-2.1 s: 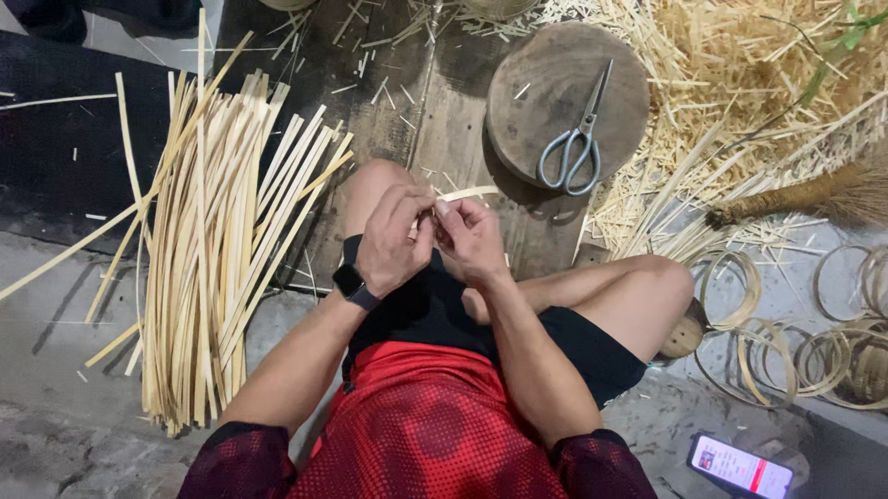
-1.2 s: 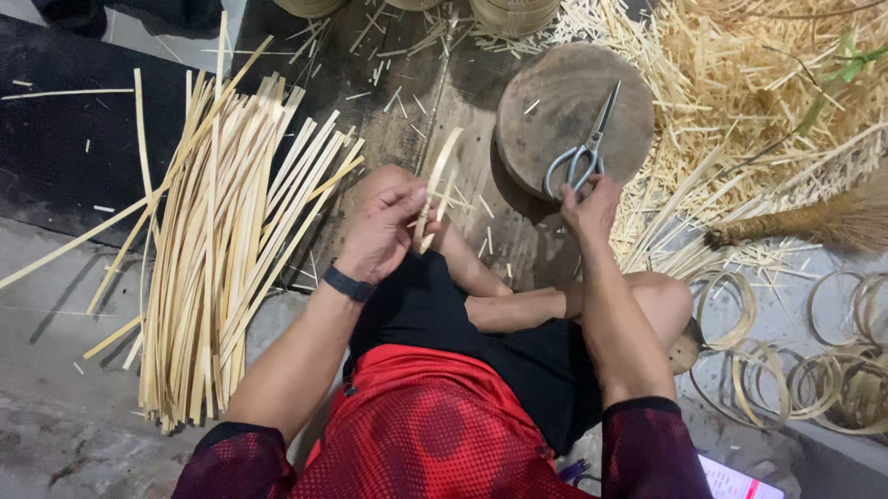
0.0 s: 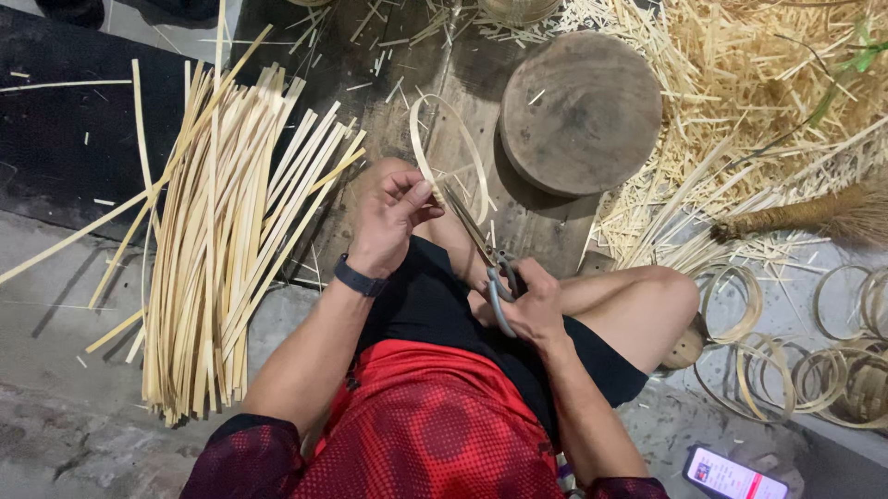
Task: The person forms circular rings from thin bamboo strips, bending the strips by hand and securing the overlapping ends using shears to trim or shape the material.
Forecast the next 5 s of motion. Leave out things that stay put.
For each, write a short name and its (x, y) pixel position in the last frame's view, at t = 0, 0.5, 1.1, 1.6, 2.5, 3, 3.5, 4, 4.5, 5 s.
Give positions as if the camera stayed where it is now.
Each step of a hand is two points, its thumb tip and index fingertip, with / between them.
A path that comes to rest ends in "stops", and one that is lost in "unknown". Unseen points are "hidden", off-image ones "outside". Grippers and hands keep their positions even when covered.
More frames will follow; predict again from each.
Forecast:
gray-handled metal shears: (491, 262) (489, 262) (589, 134) stops
bound bamboo ring: (450, 159) (453, 173) (449, 240) (480, 266) (485, 237) hidden hidden hidden hidden hidden
bundle of flat bamboo strips: (214, 243) (214, 243) (214, 243) (214, 243) (214, 243) (214, 243) (198, 209) (244, 214) (312, 245) (312, 245)
left hand: (423, 186)/(425, 182) (432, 192)/(436, 188) (417, 198)/(418, 203) (471, 188)/(482, 198) (375, 207)/(347, 188) (264, 271)/(180, 232) (200, 192)/(101, 163) (259, 222)/(221, 212) (258, 236)/(251, 234) (352, 270)/(355, 266)
right hand: (481, 286)/(504, 273) (486, 282)/(507, 280) (557, 172)/(577, 170) (483, 221)/(490, 202) (557, 190)/(554, 177) (564, 199)/(559, 197) (545, 224)/(539, 229) (527, 248)/(527, 255) (519, 247)/(520, 252) (547, 213)/(545, 203)

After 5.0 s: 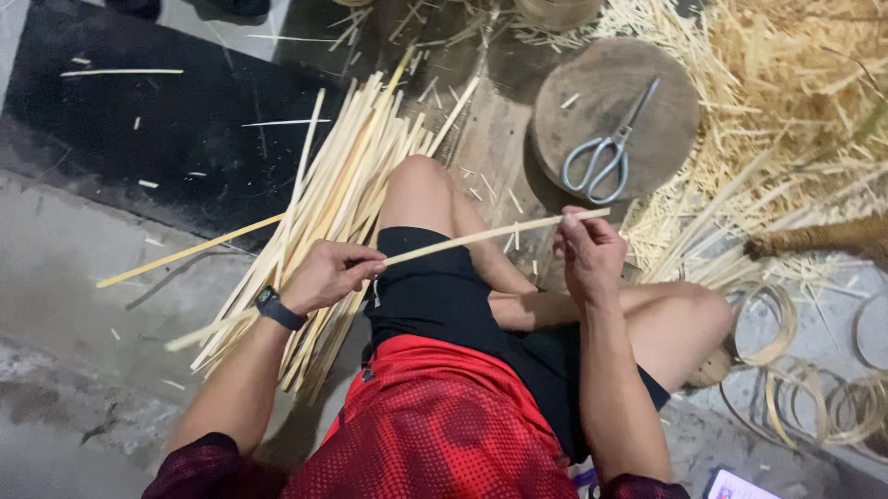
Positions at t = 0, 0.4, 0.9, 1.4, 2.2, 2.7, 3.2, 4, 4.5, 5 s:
flat flexible bamboo strip: (409, 255) (477, 235) (409, 241) (413, 241) (470, 209) (433, 255) (439, 274) (430, 270) (474, 259) (493, 185)
left hand: (374, 264)/(377, 261) (274, 230)/(265, 222) (391, 179)/(398, 178) (428, 208)/(418, 217) (410, 168)/(420, 153) (371, 157)/(371, 157) (428, 213)/(415, 229) (452, 249)/(448, 262) (461, 239)/(463, 257) (448, 189)/(456, 199)
right hand: (570, 219)/(568, 208) (656, 204)/(698, 198) (457, 210)/(434, 199) (445, 218)/(441, 207) (426, 234)/(451, 204) (545, 220)/(552, 189) (489, 248)/(469, 232) (466, 262)/(467, 249) (504, 238)/(517, 225) (742, 143)/(723, 149)

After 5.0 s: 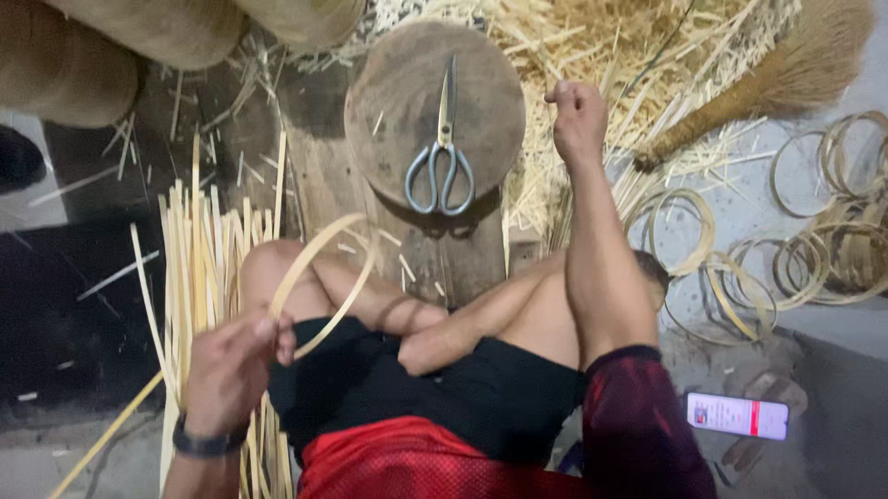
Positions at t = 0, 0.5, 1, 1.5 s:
flat flexible bamboo strip: (322, 284) (315, 271) (319, 277) (328, 235)
thin bamboo binding sliver: hidden hidden (534, 101) (369, 246)
left hand: (269, 323)/(289, 321) (281, 306)/(299, 306) (287, 317)/(303, 314) (314, 283)/(329, 277)
right hand: (558, 94)/(548, 102) (537, 81)/(544, 76) (530, 97)/(543, 83) (399, 257)/(399, 249)

